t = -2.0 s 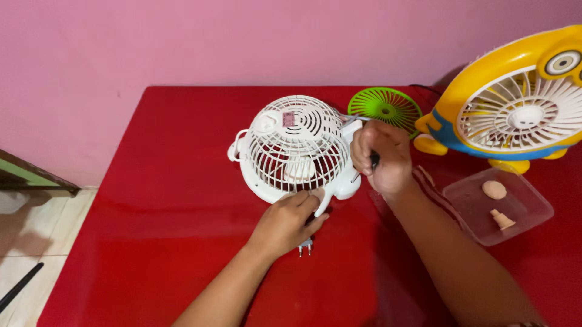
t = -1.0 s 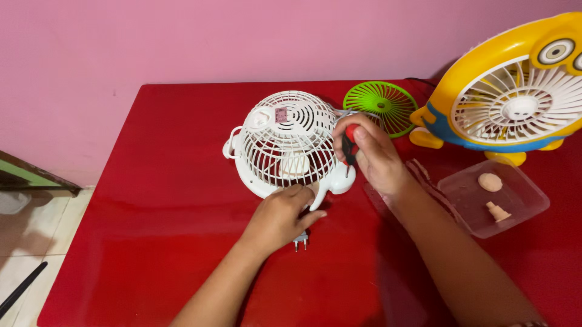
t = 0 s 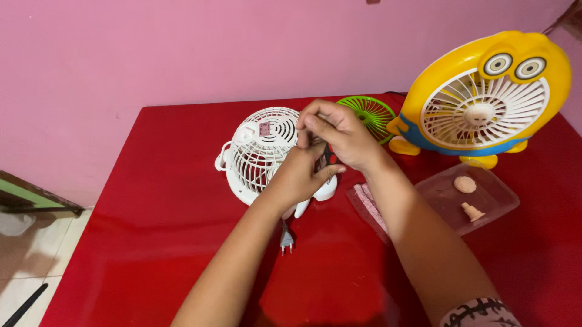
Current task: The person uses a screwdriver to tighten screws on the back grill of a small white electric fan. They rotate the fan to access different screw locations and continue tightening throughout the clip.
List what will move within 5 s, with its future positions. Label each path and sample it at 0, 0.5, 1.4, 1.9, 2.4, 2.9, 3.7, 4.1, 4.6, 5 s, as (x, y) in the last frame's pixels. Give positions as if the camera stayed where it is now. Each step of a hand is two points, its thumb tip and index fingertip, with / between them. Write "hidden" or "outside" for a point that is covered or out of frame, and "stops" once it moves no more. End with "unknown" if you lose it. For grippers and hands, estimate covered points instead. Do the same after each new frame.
small white electric fan: (271, 156) (268, 156) (264, 160) (263, 160) (262, 155) (267, 159) (280, 163) (285, 156) (289, 158) (302, 155)
red and black screwdriver: (322, 158) (326, 169) (322, 163) (325, 161) (319, 173) (330, 166) (346, 156) (360, 137) (415, 131) (483, 143)
left hand: (344, 170)/(330, 153) (333, 177)/(327, 155) (333, 183)/(323, 164) (329, 178)/(315, 169) (325, 182)/(326, 166) (328, 186)/(328, 166) (228, 174)/(224, 151) (236, 182)/(235, 160) (259, 195)/(251, 176) (278, 209)/(273, 193)
right hand: (306, 117)/(301, 128) (327, 126)/(317, 132) (314, 167)/(325, 149) (315, 127)/(323, 134) (317, 129)/(306, 138) (334, 125)/(325, 127) (327, 153)/(345, 148) (345, 130)/(364, 123) (425, 113)/(441, 112) (465, 137)/(497, 120)

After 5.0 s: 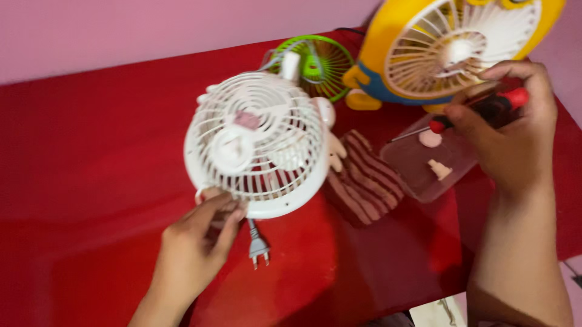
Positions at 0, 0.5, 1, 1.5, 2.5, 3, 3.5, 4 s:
red and black screwdriver: (473, 113) (467, 134) (468, 137) (479, 136) (389, 178) (377, 189) (364, 192) (371, 194)
small metal screw: hidden hidden hidden (412, 167) (309, 205) (311, 214) (327, 221) (320, 223)
left hand: (237, 217)/(228, 198) (238, 229)/(235, 226) (255, 234)/(252, 228) (254, 224)/(256, 217) (258, 228)/(261, 217) (261, 231)/(264, 219) (268, 238)/(274, 220) (265, 226)/(270, 216)
right hand: (452, 106)/(491, 82) (444, 127)/(470, 111) (445, 133)/(470, 115) (467, 129)/(501, 112) (384, 164)/(422, 156) (367, 175)/(397, 169) (347, 191)/(363, 174) (356, 189)/(382, 169)

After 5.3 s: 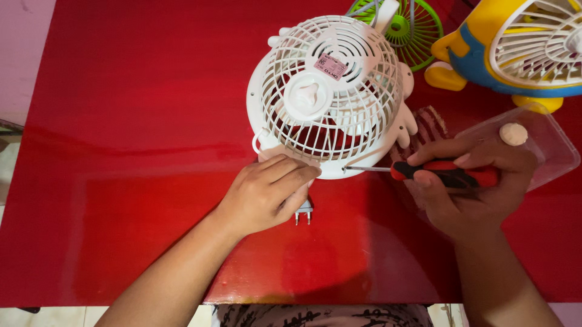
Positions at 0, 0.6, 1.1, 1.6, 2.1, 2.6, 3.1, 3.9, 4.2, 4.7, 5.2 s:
red and black screwdriver: (429, 174) (429, 173) (422, 174) (425, 173) (400, 175) (352, 155) (353, 160) (356, 167) (358, 154) (358, 150) (362, 134)
left hand: (307, 185)/(316, 172) (305, 184)/(314, 172) (306, 183)/(314, 172) (305, 184)/(314, 171) (306, 185)/(314, 174) (305, 184)/(309, 173) (317, 185)/(313, 166) (319, 183)/(331, 169) (318, 181)/(328, 168) (319, 180)/(329, 165) (324, 178)/(330, 165)
right hand: (416, 171)/(473, 154) (416, 170)/(471, 155) (406, 169)/(460, 152) (410, 173)/(461, 153) (376, 181)/(398, 161) (356, 169)/(343, 130) (349, 164)/(345, 128) (354, 153)/(346, 161) (334, 143)/(363, 143) (373, 131)/(346, 139) (329, 116)/(342, 137)

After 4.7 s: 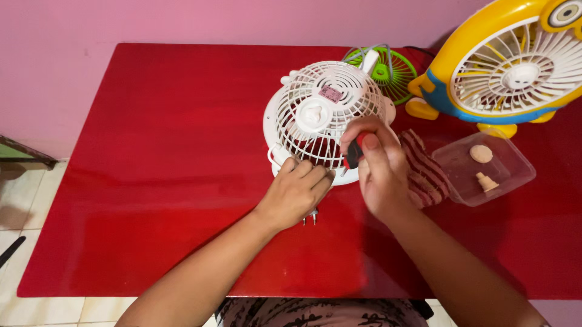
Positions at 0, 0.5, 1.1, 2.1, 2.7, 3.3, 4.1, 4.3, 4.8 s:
red and black screwdriver: (355, 153) (357, 144) (352, 160) (354, 163) (357, 154) (366, 144) (353, 153) (349, 148) (352, 154)
right hand: (365, 138)/(345, 146) (332, 130)/(341, 147) (355, 164)/(347, 155) (362, 133)/(357, 140) (341, 151)/(363, 140) (349, 120)/(356, 133) (335, 154)/(349, 135) (328, 148)/(344, 137) (362, 144)/(341, 142)

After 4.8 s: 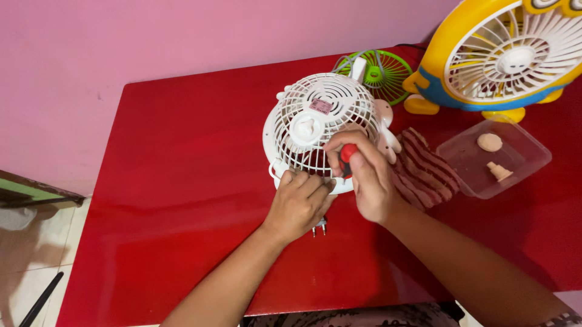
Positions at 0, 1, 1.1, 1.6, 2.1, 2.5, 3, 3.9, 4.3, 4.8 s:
right hand: (354, 151)/(335, 151) (363, 144)/(341, 159) (352, 154)/(339, 163) (341, 142)/(330, 157) (347, 134)/(333, 134) (349, 140)/(325, 148) (339, 147)/(326, 169) (344, 138)/(342, 157) (341, 136)/(337, 148) (344, 138)/(327, 149)

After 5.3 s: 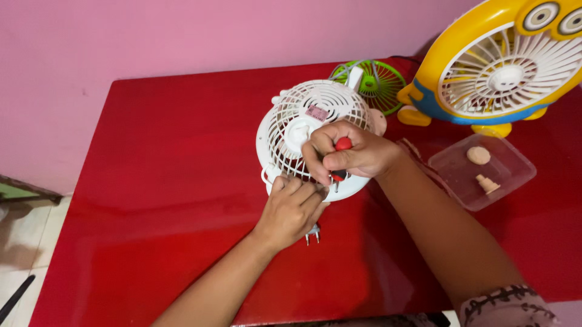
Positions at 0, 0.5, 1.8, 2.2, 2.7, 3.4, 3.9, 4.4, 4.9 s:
left hand: (324, 204)/(325, 193) (323, 203)/(325, 193) (324, 206)/(323, 197) (324, 205)/(325, 191) (325, 204)/(325, 194) (323, 203)/(322, 184) (323, 205)/(319, 187) (320, 203)/(320, 182) (318, 201)/(320, 180)
right hand: (328, 160)/(344, 155) (328, 149)/(343, 158) (319, 162)/(337, 157) (333, 141)/(345, 149) (359, 145)/(342, 153) (356, 152)/(337, 157) (332, 166)/(351, 158) (329, 154)/(342, 156) (334, 149)/(334, 161)

